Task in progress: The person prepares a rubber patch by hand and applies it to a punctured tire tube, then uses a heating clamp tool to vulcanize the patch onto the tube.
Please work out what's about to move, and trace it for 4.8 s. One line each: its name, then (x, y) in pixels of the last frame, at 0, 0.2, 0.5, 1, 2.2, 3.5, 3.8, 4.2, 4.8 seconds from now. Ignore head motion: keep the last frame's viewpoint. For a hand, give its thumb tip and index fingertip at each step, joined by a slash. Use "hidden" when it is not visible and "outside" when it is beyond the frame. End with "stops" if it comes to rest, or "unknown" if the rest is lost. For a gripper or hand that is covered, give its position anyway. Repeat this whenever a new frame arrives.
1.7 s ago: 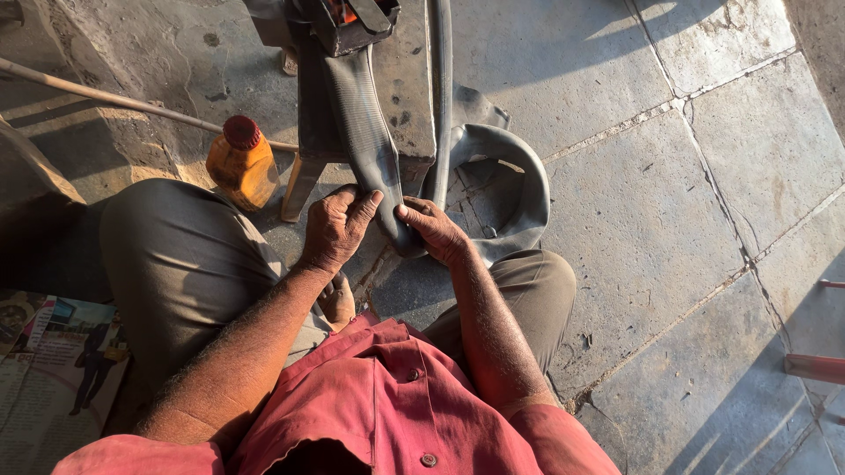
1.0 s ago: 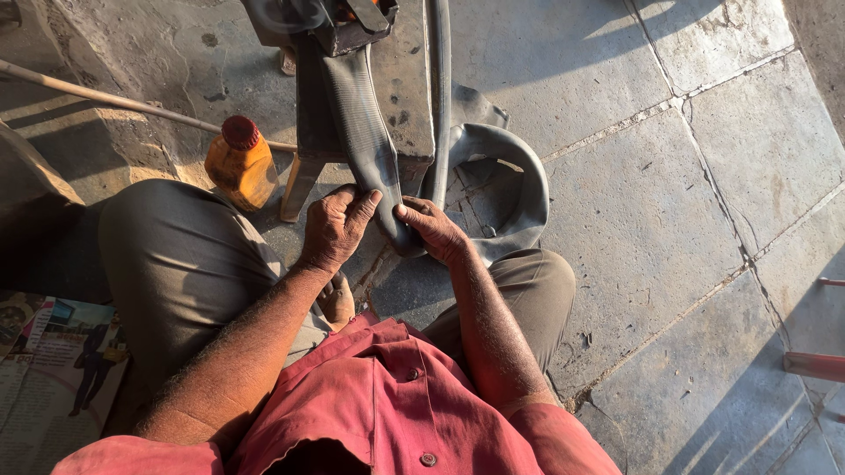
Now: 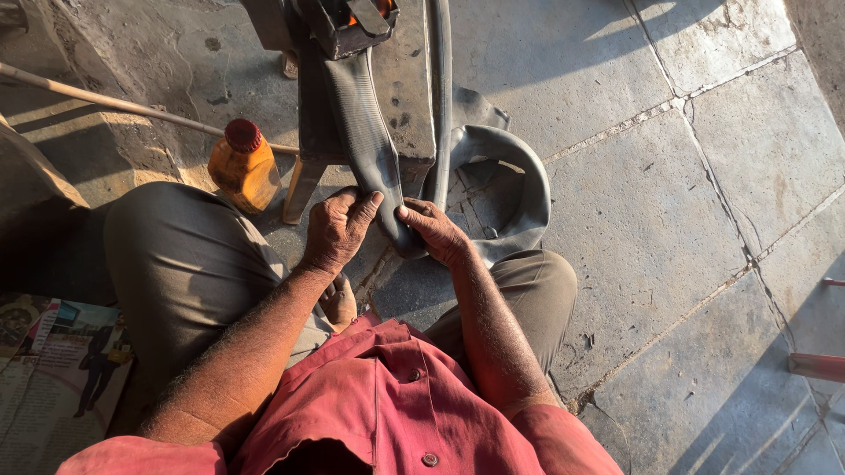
grey rubber inner tube: (382, 182) (381, 181) (381, 181) (381, 181) (382, 184) (374, 187) (387, 184) (385, 202) (373, 203)
left hand: (379, 197)/(371, 205) (379, 196)/(370, 206) (378, 196)/(370, 206) (377, 197)/(370, 206) (379, 199)/(371, 208) (539, 326)/(521, 303) (443, 228)/(425, 225) (366, 153)/(332, 187) (353, 155)/(324, 188)
right hand: (401, 209)/(389, 205) (401, 208)/(388, 206) (401, 208)/(388, 206) (402, 209)/(389, 204) (403, 211)/(389, 206) (404, 216)/(388, 200) (418, 201)/(400, 194) (414, 215)/(395, 207) (397, 219)/(387, 210)

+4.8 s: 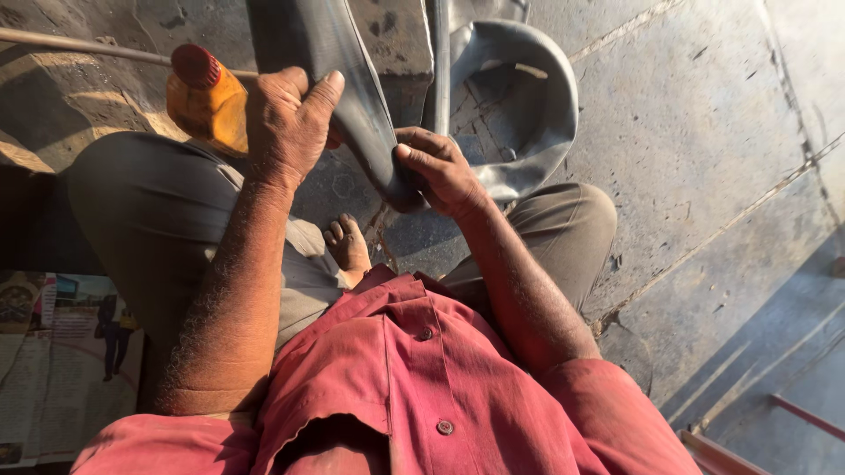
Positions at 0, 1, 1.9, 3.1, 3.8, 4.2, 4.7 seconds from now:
grey rubber inner tube: (370, 132) (360, 87) (359, 78) (353, 85) (351, 92) stops
left hand: (340, 74)/(310, 119) outside outside outside outside stops
right hand: (400, 149)/(388, 138) (357, 48)/(357, 13) stops

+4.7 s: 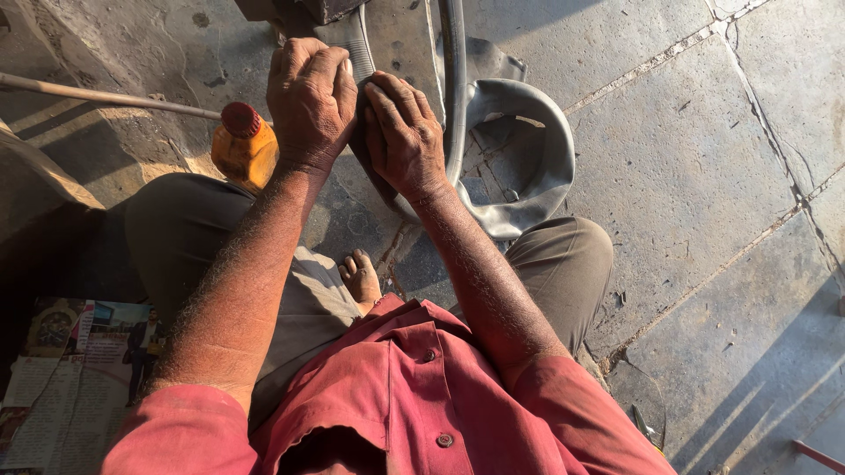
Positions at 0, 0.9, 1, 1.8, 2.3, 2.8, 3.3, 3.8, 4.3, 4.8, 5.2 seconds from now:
grey rubber inner tube: (360, 148) (340, 160) (338, 165) (377, 160) (378, 159) (374, 167) stops
small yellow matchbox: hidden hidden hidden hidden (132, 208) (395, 129) (371, 117) (370, 118) (376, 126) (371, 125) (366, 122)
left hand: (348, 60)/(343, 54) (104, 222)/(107, 218) (22, 284)/(33, 292) (27, 318)/outside (160, 193)/(98, 157) (401, 149)/(391, 109) (360, 125)/(346, 103) (358, 115)/(346, 110) (366, 113)/(356, 124) (365, 112)/(351, 120) (361, 111)/(350, 118)
right hand: (366, 113)/(369, 84) (372, 113)/(365, 92) (373, 113)/(367, 94) (398, 131)/(394, 104) (398, 119)/(396, 100) (420, 116)/(403, 106) (415, 124)/(394, 116) (401, 131)/(390, 112) (400, 132)/(397, 107) (390, 139)/(388, 131) (387, 136)/(392, 128)

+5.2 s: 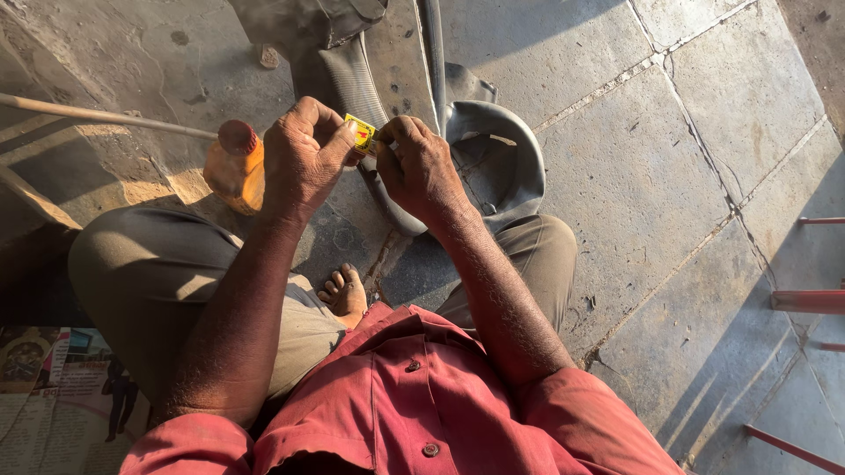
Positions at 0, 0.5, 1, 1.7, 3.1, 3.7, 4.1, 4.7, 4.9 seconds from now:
small yellow matchbox: (359, 133) (391, 157) (401, 164) (369, 126) (366, 123) (359, 122) (361, 116) (191, 132) (4, 285)
wooden matchstick: hidden (396, 101) (396, 89) (385, 114) outside outside hidden hidden hidden
left hand: (355, 122)/(343, 129) (387, 140)/(385, 130) (405, 184)/(411, 146) (357, 141)/(371, 118) (368, 133)/(369, 108) (362, 134)/(363, 111) (357, 133)/(362, 108) (187, 144)/(186, 127) (13, 288)/outside
right hand: (380, 147)/(384, 140) (411, 114)/(413, 105) (407, 122)/(400, 97) (399, 119)/(395, 108) outside outside (427, 71)/(426, 58) (403, 91)/(405, 76) (401, 90)/(399, 82)

